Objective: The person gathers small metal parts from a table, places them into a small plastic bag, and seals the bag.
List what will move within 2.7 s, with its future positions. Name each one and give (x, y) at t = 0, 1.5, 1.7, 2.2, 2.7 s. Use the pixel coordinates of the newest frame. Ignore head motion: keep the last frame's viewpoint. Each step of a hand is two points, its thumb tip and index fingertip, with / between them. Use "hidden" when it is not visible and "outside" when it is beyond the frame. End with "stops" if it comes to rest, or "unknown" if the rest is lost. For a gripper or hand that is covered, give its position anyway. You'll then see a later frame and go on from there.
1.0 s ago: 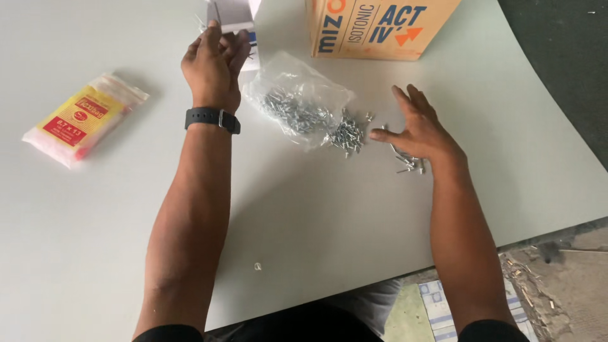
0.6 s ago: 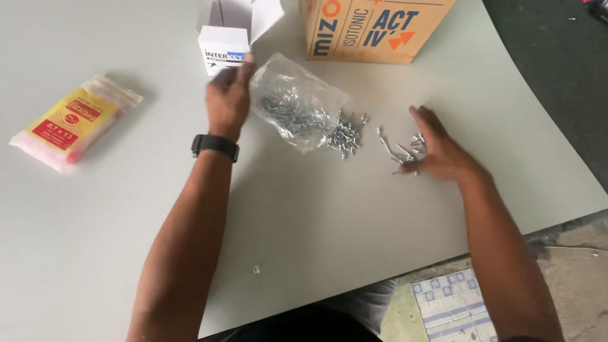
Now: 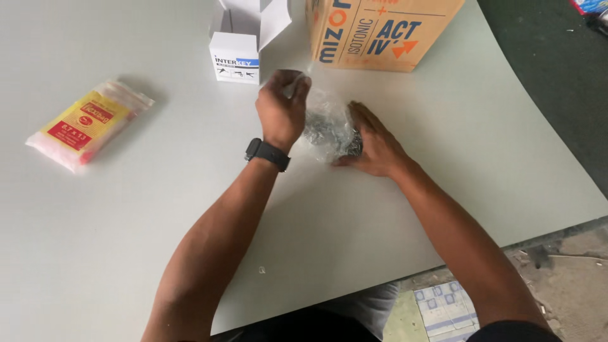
clear plastic bag of metal rivets: (323, 123) (363, 100) (361, 103) (348, 111) (353, 117)
left hand: (316, 79)/(313, 73) (367, 65)/(367, 57) (367, 67)/(369, 58) (352, 53)/(353, 43) (363, 61)/(367, 53)
right hand: (334, 168)/(349, 107) (332, 167)/(337, 110) (331, 166)/(336, 112) (335, 160)/(341, 126) (335, 160)/(338, 133)

